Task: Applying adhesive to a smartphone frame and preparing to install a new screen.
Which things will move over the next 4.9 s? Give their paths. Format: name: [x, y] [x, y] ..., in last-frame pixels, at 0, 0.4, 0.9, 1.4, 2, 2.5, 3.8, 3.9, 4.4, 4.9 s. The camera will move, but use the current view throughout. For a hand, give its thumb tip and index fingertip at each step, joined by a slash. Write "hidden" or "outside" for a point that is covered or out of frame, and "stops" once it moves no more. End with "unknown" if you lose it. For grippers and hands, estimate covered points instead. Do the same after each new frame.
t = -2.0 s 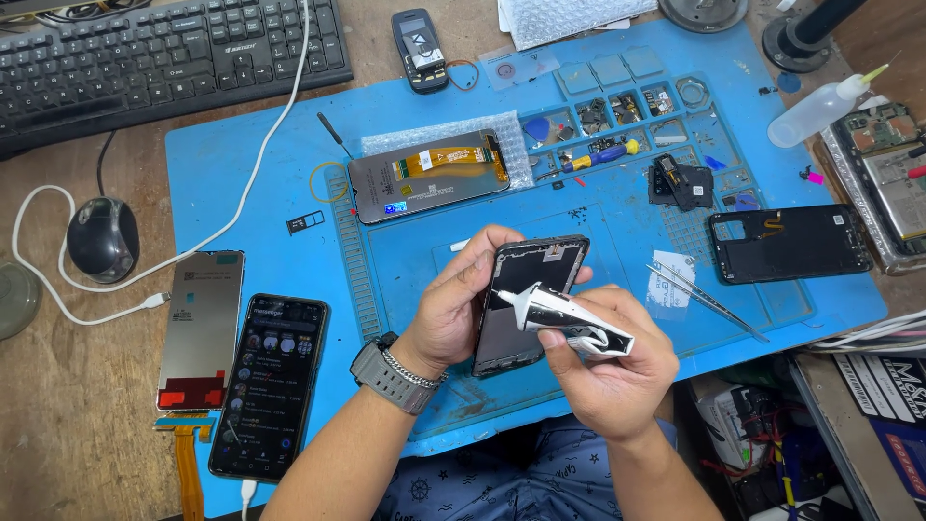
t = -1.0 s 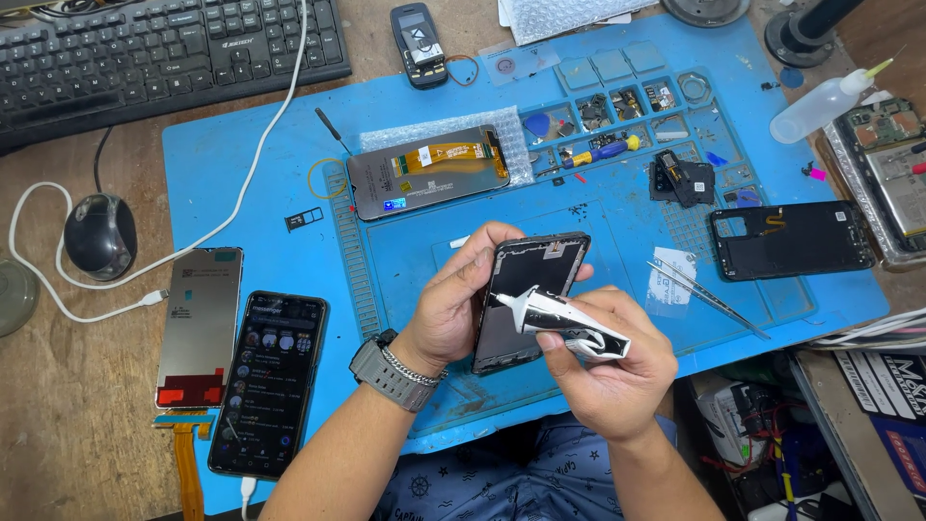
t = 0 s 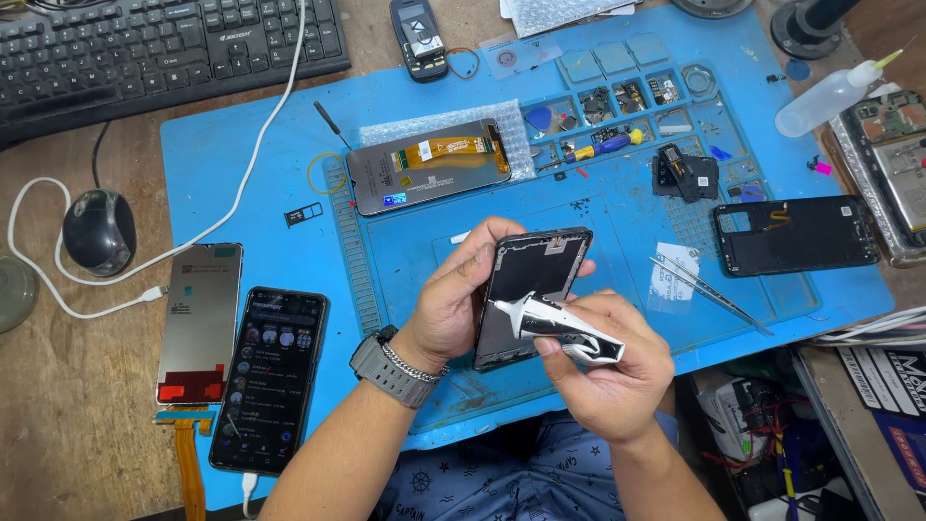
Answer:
white and black adhesive tube: [561, 327] [566, 327] [563, 329] [561, 332] [558, 337] [556, 341] [550, 353] [550, 354] [550, 359] [547, 364]
right hand: [544, 339]/[556, 313] [546, 336]/[558, 313] [543, 340]/[556, 316] [542, 342]/[554, 319] [542, 346]/[551, 322] [539, 351]/[548, 324] [535, 364]/[545, 334] [535, 364]/[545, 335] [535, 369]/[545, 343] [534, 374]/[544, 347]

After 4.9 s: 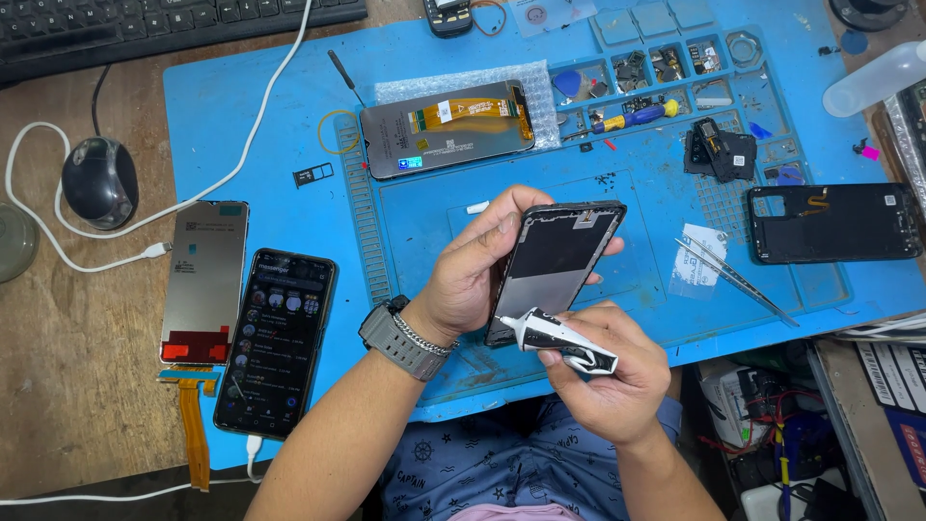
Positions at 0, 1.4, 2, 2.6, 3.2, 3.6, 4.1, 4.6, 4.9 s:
white and black adhesive tube: [561, 342] [553, 349] [548, 353] [547, 357] [544, 360] stops
right hand: [547, 351]/[559, 324] [540, 357]/[549, 334] [536, 362]/[547, 340] [533, 365]/[543, 342] [531, 367]/[541, 348] stops

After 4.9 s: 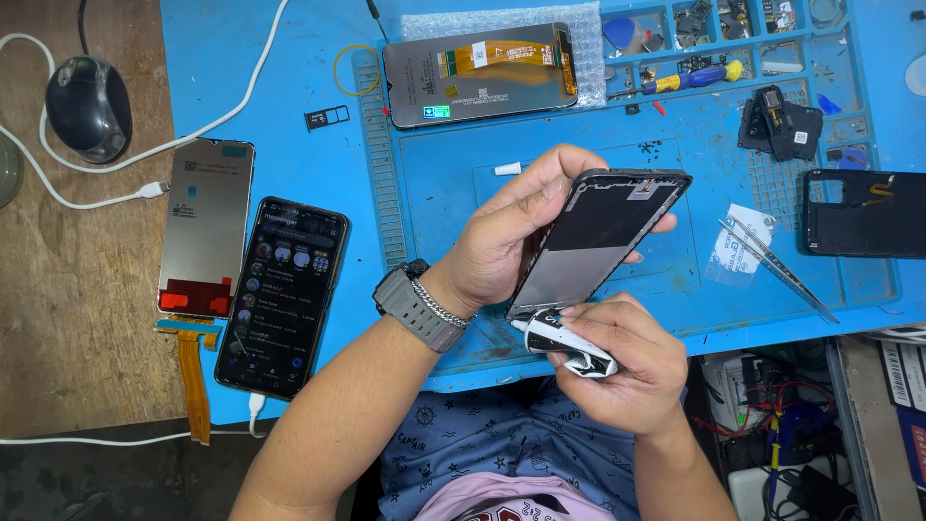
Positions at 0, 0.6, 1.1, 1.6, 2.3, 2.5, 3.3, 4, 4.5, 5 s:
black and silver smartphone frame: [592, 246] [592, 246] [590, 244] [598, 247] [584, 304] [581, 306] stops
white and black adhesive tube: [567, 343] [569, 343] [611, 348] [849, 404] [574, 351] [566, 350] [558, 351] [557, 353] [555, 358] [553, 361]
left hand: [563, 190]/[607, 187] [565, 191]/[614, 191] [565, 191]/[613, 189] [593, 210]/[637, 192] [629, 253]/[640, 283] [628, 256]/[634, 286] stops
right hand: [552, 347]/[565, 330] [553, 349]/[566, 331] [591, 358]/[604, 341] [866, 451]/[798, 394] [547, 358]/[561, 317] [540, 353]/[553, 316] [535, 355]/[548, 319] [536, 359]/[546, 322] stops

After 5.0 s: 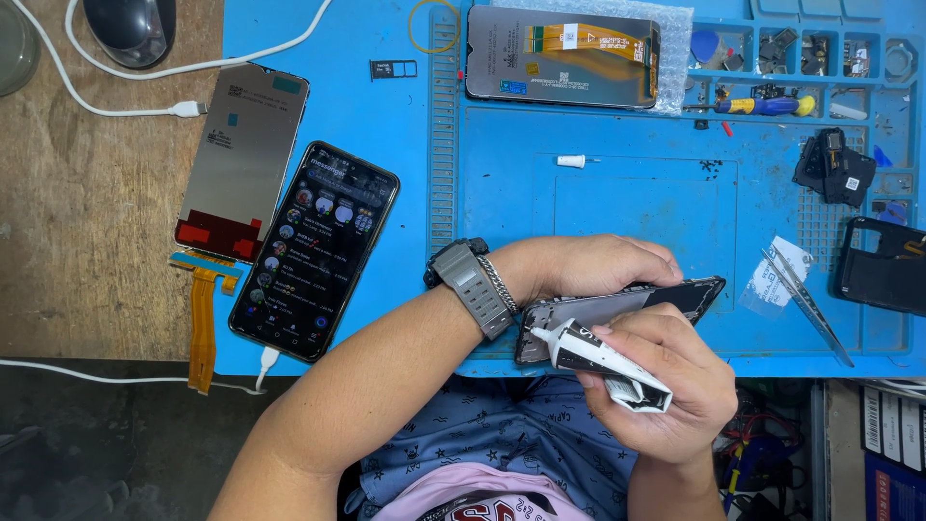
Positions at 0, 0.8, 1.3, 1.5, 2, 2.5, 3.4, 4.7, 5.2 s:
white and black adhesive tube: [605, 363] [605, 370] [599, 372] [598, 374] [596, 378] [592, 381] [586, 390] [580, 394] [579, 395]
right hand: [586, 364]/[600, 329] [585, 372]/[601, 336] [583, 377]/[596, 342] [582, 380]/[595, 344] [581, 384]/[592, 350] [579, 390]/[589, 354] [575, 400]/[584, 361] [570, 405]/[578, 367] [568, 411]/[574, 367]

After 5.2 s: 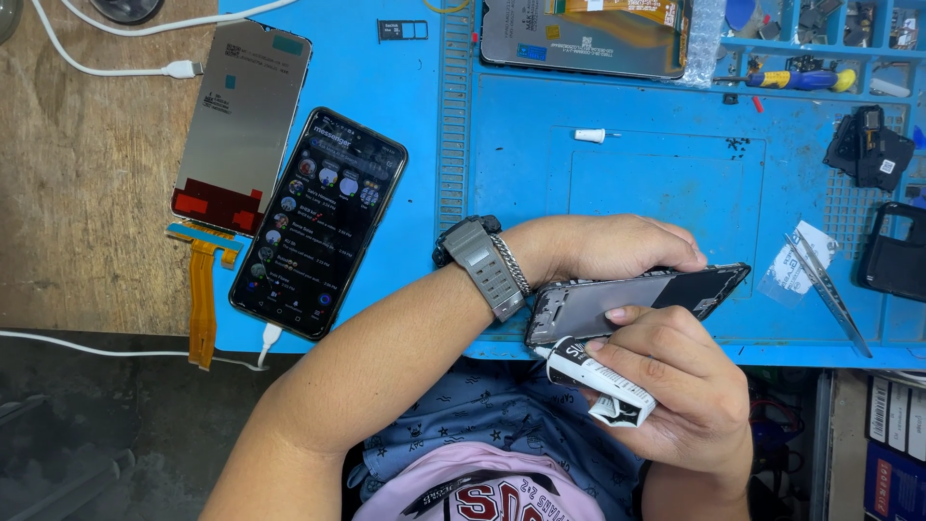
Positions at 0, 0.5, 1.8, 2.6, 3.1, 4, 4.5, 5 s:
black and silver smartphone frame: [634, 307] [636, 303] [660, 271] [700, 274] [738, 207] [709, 131] [667, 80] [708, 99]
white and black adhesive tube: [596, 379] outside [842, 320] [828, 314] [880, 342] [860, 289] outside [893, 320]
left hand: [701, 257]/[705, 281] [694, 260]/[707, 295] [657, 157]/[687, 231] [666, 102]/[710, 200] [602, 71]/[675, 86] [597, 50]/[684, 30] [551, 19]/outside [602, 49]/[702, 1]
right hand: [584, 396]/[591, 351] outside [848, 345]/[842, 303] [846, 331]/[828, 286] [891, 365]/[854, 324] [881, 315]/[847, 254] outside [906, 352]/[883, 289]

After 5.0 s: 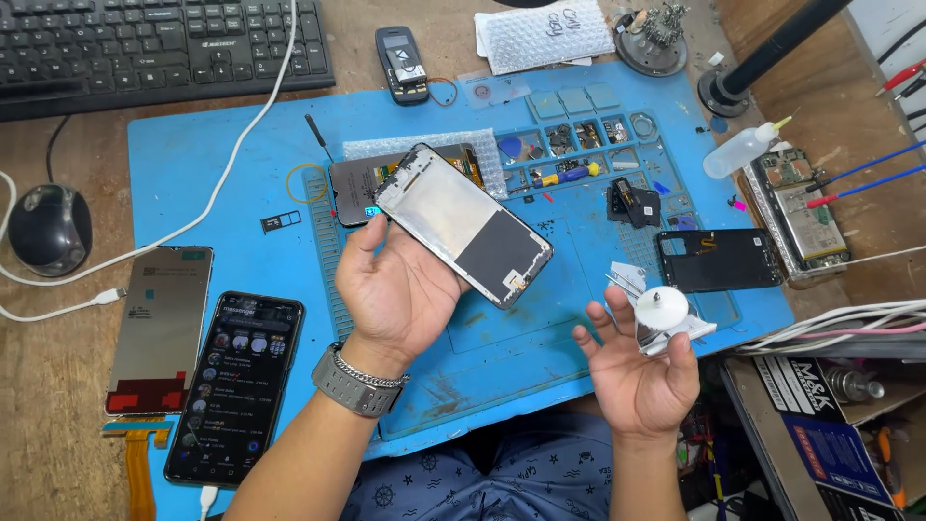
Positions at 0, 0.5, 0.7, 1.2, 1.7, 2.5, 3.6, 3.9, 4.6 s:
black and silver smartphone frame: [463, 224] [499, 263] [507, 268] [515, 277] stops
white and black adhesive tube: [667, 317] [666, 334] [619, 324] [538, 272] [541, 265] [547, 267] [547, 271] stops
left hand: [381, 219]/[441, 174] [443, 230]/[493, 207] [443, 231]/[504, 216] [452, 245]/[516, 230] [459, 251]/[520, 232] stops
right hand: [681, 337]/[655, 298] [650, 354]/[648, 326] [591, 337]/[612, 314] [520, 283]/[541, 261] [524, 272]/[544, 255] [528, 273]/[546, 256] [530, 278]/[548, 259] stops

